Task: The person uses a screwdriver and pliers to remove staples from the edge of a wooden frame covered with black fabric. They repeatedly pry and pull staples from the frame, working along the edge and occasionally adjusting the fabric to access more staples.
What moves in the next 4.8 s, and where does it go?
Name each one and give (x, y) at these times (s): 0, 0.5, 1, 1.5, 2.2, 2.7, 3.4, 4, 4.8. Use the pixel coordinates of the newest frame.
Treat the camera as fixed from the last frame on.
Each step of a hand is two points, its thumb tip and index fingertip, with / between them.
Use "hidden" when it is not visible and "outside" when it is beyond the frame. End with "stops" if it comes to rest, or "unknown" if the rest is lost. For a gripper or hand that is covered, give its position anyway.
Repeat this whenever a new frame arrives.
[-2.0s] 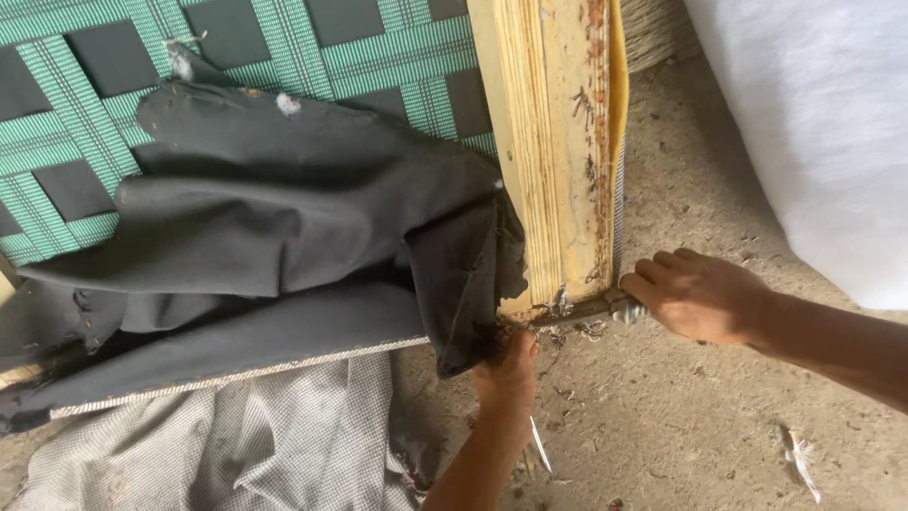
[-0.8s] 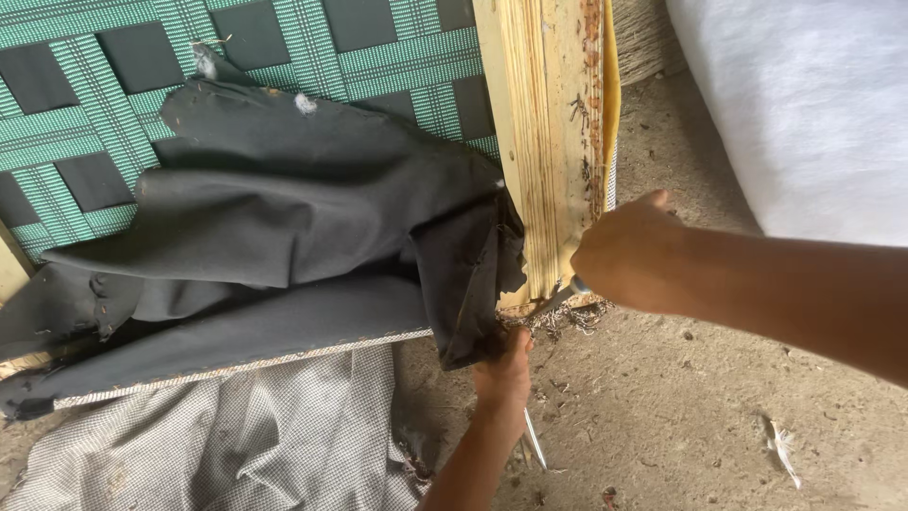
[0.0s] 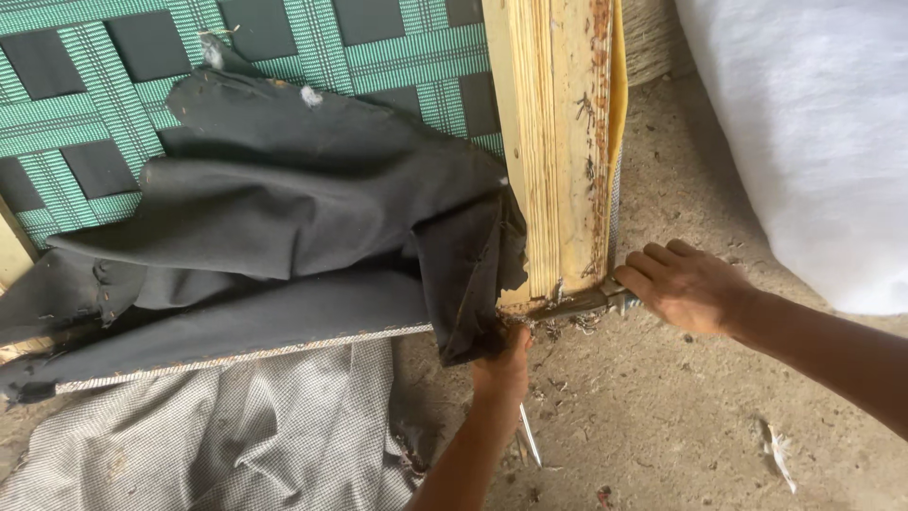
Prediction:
needle-nose pliers: (610, 292) (644, 386) (621, 373) (623, 357) (635, 311) (619, 292) (561, 495) (561, 428) (473, 339)
thin screwdriver: (525, 422) (520, 421) (521, 423) (521, 422) (517, 418) (519, 422) (484, 392) (326, 317) (245, 339)
left hand: (528, 334)/(523, 348) (529, 337)/(523, 353) (534, 335)/(531, 352) (534, 337)/(528, 354) (529, 334)/(525, 351) (529, 339)/(521, 357) (592, 365)/(582, 348) (363, 321)/(298, 259) (325, 271)/(307, 255)
right hand: (637, 286)/(623, 274) (645, 429)/(653, 423) (615, 402)/(612, 405) (623, 384)/(626, 371) (643, 339)/(649, 344) (648, 286)/(620, 271) (594, 471)/(592, 462) (546, 465)/(552, 466) (473, 381)/(492, 382)

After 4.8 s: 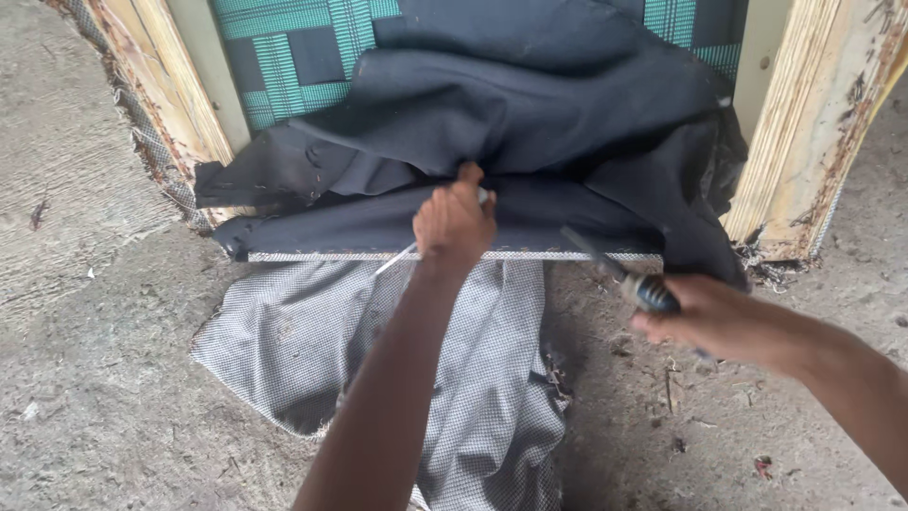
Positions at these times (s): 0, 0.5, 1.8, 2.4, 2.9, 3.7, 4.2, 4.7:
needle-nose pliers: (638, 287) (705, 179) (690, 182) (691, 176) (688, 193) (608, 228) (570, 191) (729, 213)
thin screwdriver: (411, 250) (551, 167) (643, 207) (629, 220) (613, 239) (627, 240) (615, 223) (605, 219)
left hand: (491, 196)/(476, 177) (590, 150)/(576, 133) (613, 145)/(629, 165) (652, 220)/(646, 218) (643, 238)/(640, 233) (637, 242)/(638, 244) (647, 231)/(646, 219) (621, 216)/(625, 217)
right hand: (634, 329)/(651, 335) (693, 221)/(714, 238) (687, 215)/(704, 218) (687, 211)/(705, 221) (681, 226)/(706, 228) (644, 247)/(570, 191) (661, 177)/(562, 154) (737, 269)/(748, 225)

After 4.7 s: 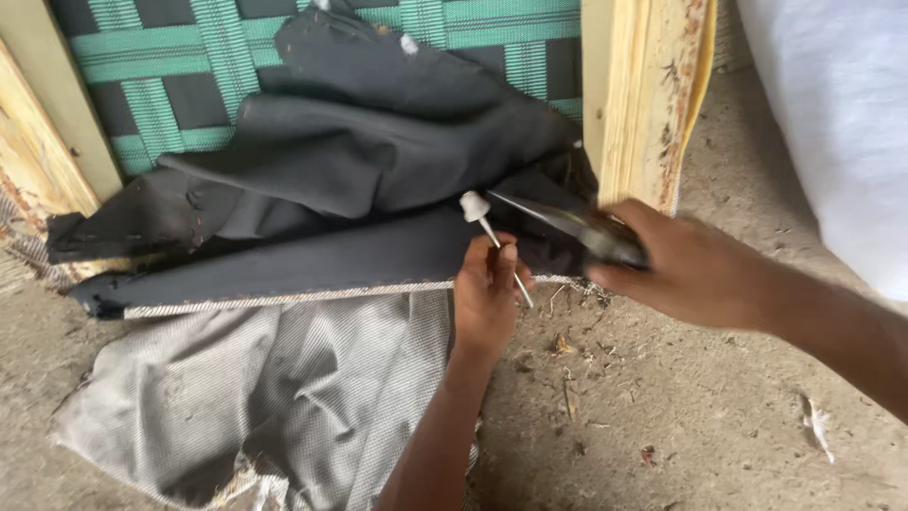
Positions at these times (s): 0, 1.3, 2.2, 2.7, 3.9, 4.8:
needle-nose pliers: (596, 234) (664, 395) stops
thin screwdriver: (497, 244) (619, 308) (597, 295) stops
left hand: (509, 241)/(514, 241) (579, 229)/(570, 200) (556, 205)/(546, 195) (554, 208)/(543, 199) (564, 202)/(550, 186) (564, 208)/(549, 194)
right hand: (603, 283)/(609, 244) (639, 321)/(630, 306) (621, 315)/(605, 298) (626, 314)/(609, 301) (611, 304)/(615, 302) (613, 302)/(623, 310)

